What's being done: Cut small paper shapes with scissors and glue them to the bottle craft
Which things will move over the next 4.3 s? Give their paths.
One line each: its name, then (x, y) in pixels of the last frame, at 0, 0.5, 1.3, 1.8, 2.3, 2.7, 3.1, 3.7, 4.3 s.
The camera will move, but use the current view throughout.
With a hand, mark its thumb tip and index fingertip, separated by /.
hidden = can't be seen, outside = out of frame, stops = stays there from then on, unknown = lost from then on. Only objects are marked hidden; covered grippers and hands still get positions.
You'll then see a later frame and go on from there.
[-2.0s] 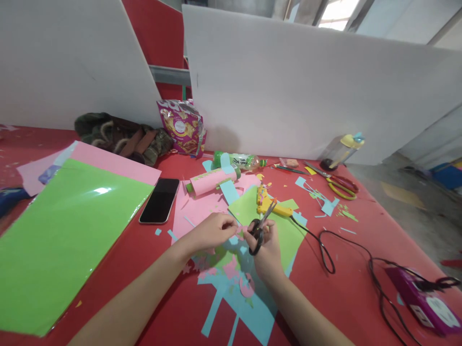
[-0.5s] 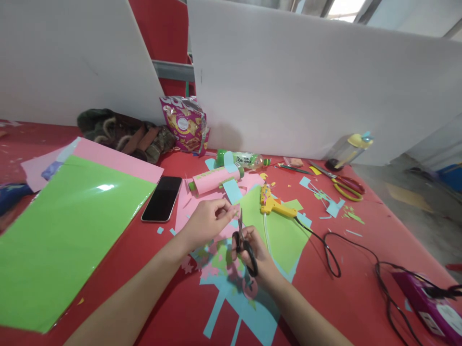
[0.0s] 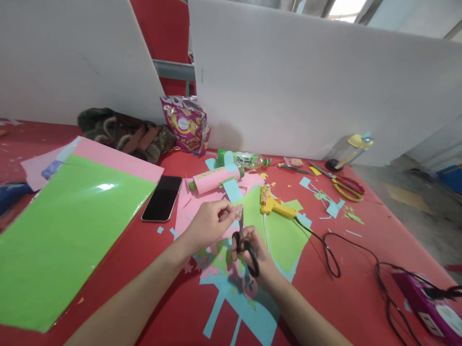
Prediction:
left hand: (237, 211)/(233, 221) (239, 211)/(234, 222) (240, 210)/(236, 220) (241, 213)/(235, 223) (240, 213)/(235, 223) (240, 212)/(232, 224) (238, 215)/(230, 226) (238, 216)/(226, 228) (237, 218)/(220, 230)
right hand: (246, 252)/(244, 240) (250, 251)/(248, 240) (250, 251)/(248, 242) (251, 254)/(247, 242) (252, 255)/(246, 244) (248, 256)/(245, 244) (247, 257)/(246, 244) (246, 259)/(244, 246) (248, 261)/(243, 247)

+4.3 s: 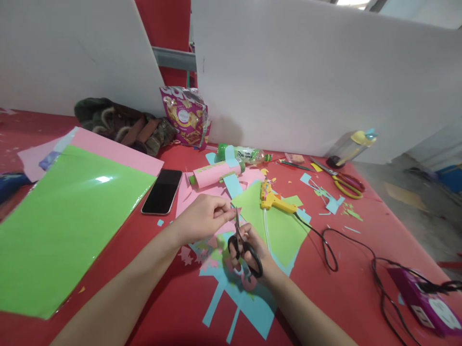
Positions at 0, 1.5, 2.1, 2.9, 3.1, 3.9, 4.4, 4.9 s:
black-handled scissors: (240, 242) (242, 238) (242, 239) (240, 239) (240, 239) (241, 238) (246, 235) (246, 234)
right hand: (249, 254)/(243, 240) (253, 252)/(243, 239) (252, 253)/(242, 241) (252, 253)/(242, 242) (253, 253)/(242, 242) (253, 252)/(243, 242) (257, 246)/(245, 236) (257, 246)/(245, 236)

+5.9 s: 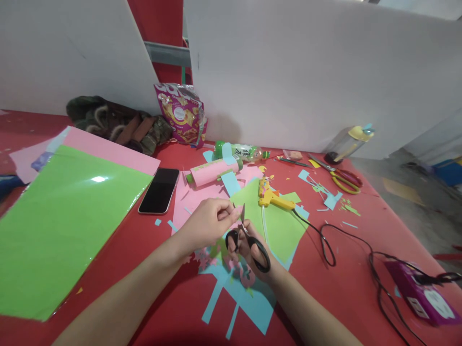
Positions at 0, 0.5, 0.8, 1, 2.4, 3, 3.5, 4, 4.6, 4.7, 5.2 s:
black-handled scissors: (244, 234) (246, 232) (247, 232) (248, 232) (249, 233) (248, 235) (247, 234) (246, 232) (256, 222) (254, 225) (250, 227)
small pink paper piece: (240, 210) (240, 210) (240, 210) (241, 209) (240, 211) (240, 212) (240, 211) (240, 212) (242, 230) (241, 233) (236, 238)
left hand: (240, 212)/(224, 223) (241, 211)/(228, 222) (242, 211)/(232, 223) (243, 211)/(233, 223) (242, 212)/(233, 228) (243, 213)/(235, 229) (243, 213)/(233, 228) (240, 213)/(232, 227) (240, 233)/(227, 233) (235, 238)/(228, 239) (233, 240)/(225, 247)
right hand: (255, 248)/(243, 236) (255, 244)/(244, 232) (254, 243)/(244, 233) (254, 242)/(245, 232) (254, 242)/(245, 233) (249, 242)/(246, 233) (247, 240)/(246, 234) (244, 241)/(247, 233) (240, 234)/(254, 223) (238, 238)/(251, 225) (235, 242)/(249, 229)

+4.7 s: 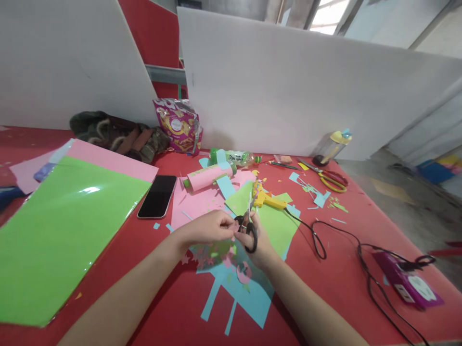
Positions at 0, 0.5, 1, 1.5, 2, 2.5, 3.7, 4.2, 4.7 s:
black-handled scissors: (248, 220) (243, 223) (258, 215) (259, 216) (241, 226) (234, 234) stops
small pink paper piece: (235, 229) (231, 233) (243, 221) (244, 221) (225, 199) (229, 207) (231, 209) stops
left hand: (230, 233)/(223, 234) (228, 235)/(221, 242) (241, 223)/(235, 231) (243, 219)/(235, 231) (226, 200)/(219, 210) (227, 207)/(214, 216) (230, 210)/(218, 219) (230, 209)/(217, 220) (229, 211)/(214, 220)
right hand: (233, 233)/(245, 221) (230, 236)/(243, 225) (243, 221)/(258, 215) (245, 221)/(260, 216) (234, 229)/(242, 226) (236, 241)/(237, 235) stops

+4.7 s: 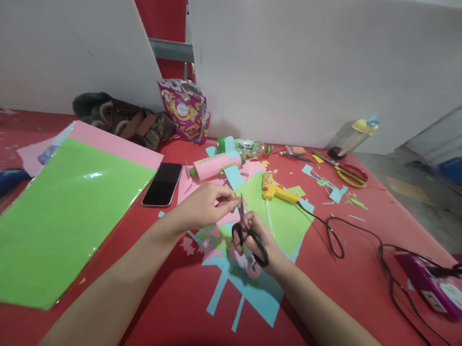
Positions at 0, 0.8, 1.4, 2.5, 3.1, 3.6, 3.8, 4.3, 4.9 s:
left hand: (240, 202)/(223, 211) (241, 203)/(223, 212) (237, 204)/(223, 213) (238, 206)/(224, 217) (243, 205)/(229, 218) (247, 204)/(236, 219) (247, 203)/(233, 216) (249, 201)/(234, 215) (247, 203)/(241, 219)

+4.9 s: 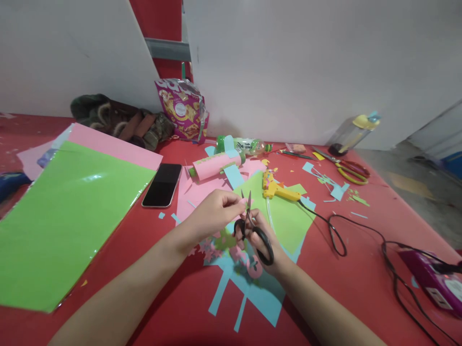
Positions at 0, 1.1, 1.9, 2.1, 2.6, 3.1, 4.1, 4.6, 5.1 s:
small pink paper piece: (245, 202) (247, 202) (246, 201) (246, 201) (245, 201) (243, 202) (239, 230) (235, 228) (241, 221)
left hand: (248, 202)/(241, 219) (249, 205)/(244, 221) (249, 204)/(244, 220) (248, 203)/(242, 219) (245, 202)/(234, 216) (243, 203)/(228, 215) (228, 238)/(221, 236) (227, 232)/(219, 234) (234, 221)/(228, 229)
right hand: (254, 235)/(250, 227) (254, 232)/(250, 225) (251, 230)/(251, 224) (250, 230)/(250, 224) (249, 231)/(251, 224) (245, 233)/(250, 225) (236, 236)/(255, 220) (233, 233)/(252, 221) (239, 226)/(256, 219)

